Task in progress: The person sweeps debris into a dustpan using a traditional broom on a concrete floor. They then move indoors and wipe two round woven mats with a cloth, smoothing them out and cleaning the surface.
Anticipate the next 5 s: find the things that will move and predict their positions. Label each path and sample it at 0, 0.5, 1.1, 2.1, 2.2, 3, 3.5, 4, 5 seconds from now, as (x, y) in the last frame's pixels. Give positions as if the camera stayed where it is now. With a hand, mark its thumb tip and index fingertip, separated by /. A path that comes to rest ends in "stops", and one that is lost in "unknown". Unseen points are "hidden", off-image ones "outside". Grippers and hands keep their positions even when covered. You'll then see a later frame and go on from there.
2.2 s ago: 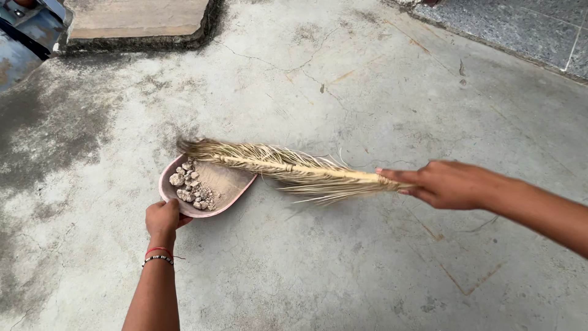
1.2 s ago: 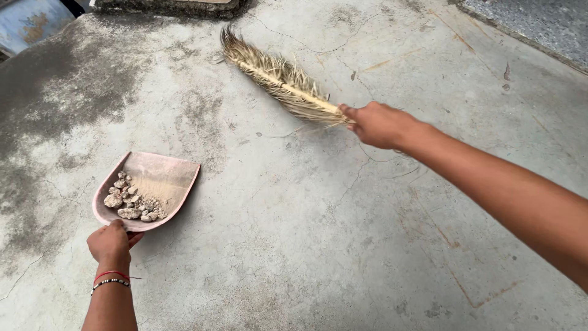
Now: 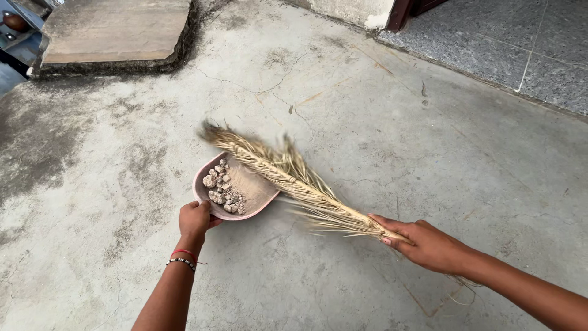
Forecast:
pink plastic dustpan: (234, 188) (256, 153) (231, 176) (252, 171) (253, 171) (285, 173) (325, 159) (335, 137) (318, 100)
palm-leaf hand broom: (296, 187) (403, 109) (551, 142) (353, 132) (383, 117) outside (513, 141) outside (399, 73)
left hand: (206, 200)/(213, 206) (226, 183)/(233, 183) (198, 195)/(205, 200) (221, 188)/(226, 195) (222, 188)/(227, 195) (253, 187)/(258, 194) (295, 174)/(298, 180) (305, 148)/(307, 154) (292, 107)/(293, 117)
right hand: (386, 243)/(373, 222) (471, 196)/(466, 168) (544, 192)/(542, 181) (442, 165)/(434, 150) (444, 160)/(439, 143) outside (557, 186)/(538, 177) outside (484, 104)/(475, 89)

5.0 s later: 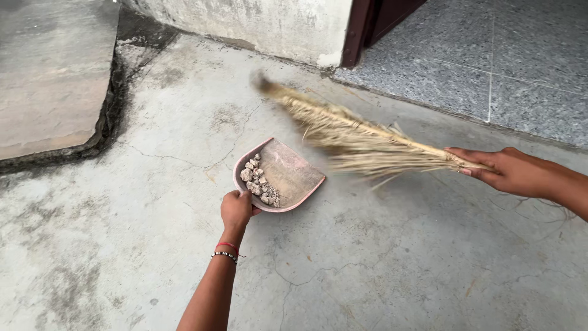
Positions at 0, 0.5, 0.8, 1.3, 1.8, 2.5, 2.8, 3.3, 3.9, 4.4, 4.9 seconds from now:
pink plastic dustpan: (277, 176) (245, 185) (206, 203) (167, 226) (141, 215) (113, 218) (121, 223) (134, 235) (197, 173) (219, 152) (250, 104)
palm-leaf hand broom: (363, 138) (335, 176) (339, 124) (264, 165) (326, 86) (201, 81) (202, 173) (215, 200) (324, 78) (296, 58) (293, 65)
left hand: (248, 190)/(252, 201) (222, 200)/(228, 212) (170, 227)/(180, 238) (126, 253)/(137, 264) (103, 248)/(118, 252) (79, 250)/(94, 256) (87, 252)/(100, 259) (102, 263)/(113, 268) (171, 212)/(180, 211) (196, 175)/(205, 179) (229, 122)/(236, 126)
right hand: (464, 174)/(450, 151) (456, 216)/(440, 192) (412, 162)/(401, 142) (365, 180)/(350, 163) (389, 107)/(379, 87) (239, 95)/(228, 85) (281, 153)/(269, 146) (292, 191)/(283, 181) (389, 123)/(387, 102) (374, 105)/(370, 85) (361, 112)/(359, 95)

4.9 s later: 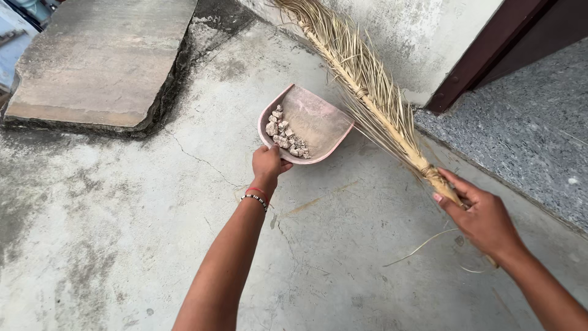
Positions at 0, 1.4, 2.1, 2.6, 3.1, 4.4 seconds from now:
pink plastic dustpan: (305, 125) (310, 98) (308, 66) (308, 66) hidden hidden
palm-leaf hand broom: (367, 94) (285, 70) (292, 85) (292, 85) (292, 85) hidden
left hand: (275, 144)/(282, 149) (287, 108)/(295, 113) (322, 68)/(308, 62) unknown
right hand: (430, 200)/(436, 174) (370, 68)/(356, 44) (426, 82)/(413, 48) unknown

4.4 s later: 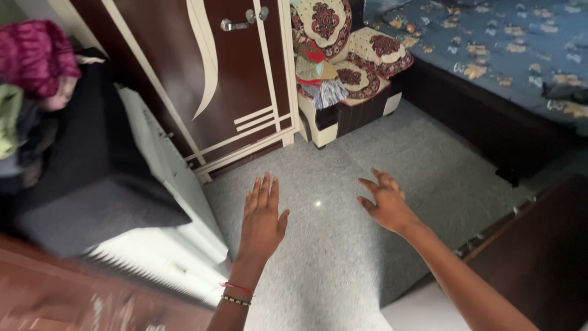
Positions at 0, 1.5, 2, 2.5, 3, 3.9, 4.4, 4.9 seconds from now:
round woven mat with star pattern: (314, 63) (314, 63) (314, 63) (314, 63) (314, 63) (312, 66) (308, 55) (328, 49)
left hand: (287, 211)/(274, 180) (302, 47)/(298, 28) (318, 36)/(316, 23) (322, 22)/(323, 13) (319, 45)/(319, 38) (307, 67)/(297, 56) (321, 31)/(321, 27) (340, 2)/outside
right hand: (362, 202)/(362, 181) (342, 53)/(343, 42) (354, 39)/(356, 32) (350, 26)/(354, 21) (341, 35)/(345, 31) (342, 75)/(345, 72) (339, 69)/(343, 66) (335, 33)/(341, 34)

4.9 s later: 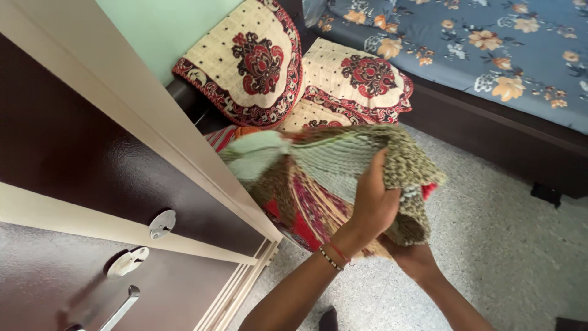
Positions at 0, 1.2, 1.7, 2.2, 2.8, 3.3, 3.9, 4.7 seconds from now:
round woven mat with star pattern: (322, 179) (538, 279) (521, 305) (457, 271) (498, 232) (439, 247) stops
left hand: (394, 181)/(389, 148) (418, 290)/(428, 316) (400, 232)/(416, 237) (438, 193)/(437, 192) (485, 172)/(471, 169) (412, 229)/(403, 210) (348, 232)/(343, 211) (379, 282)/(384, 273)
right hand: (384, 231)/(385, 211) outside outside outside outside outside (452, 317)/(451, 307) outside/(432, 324)

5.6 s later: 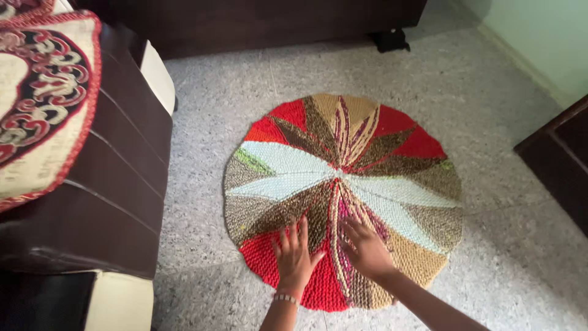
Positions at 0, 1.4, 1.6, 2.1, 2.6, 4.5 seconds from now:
left hand: (327, 253)/(302, 217) (321, 192)/(299, 166) (322, 162)/(299, 143) (324, 168)/(301, 147) (320, 164)/(299, 148) (331, 122)/(314, 110)
right hand: (340, 242)/(340, 219) (348, 134)/(349, 118) (344, 115)/(343, 101) (348, 116)/(345, 104) (328, 106)/(326, 89) (363, 126)/(360, 109)

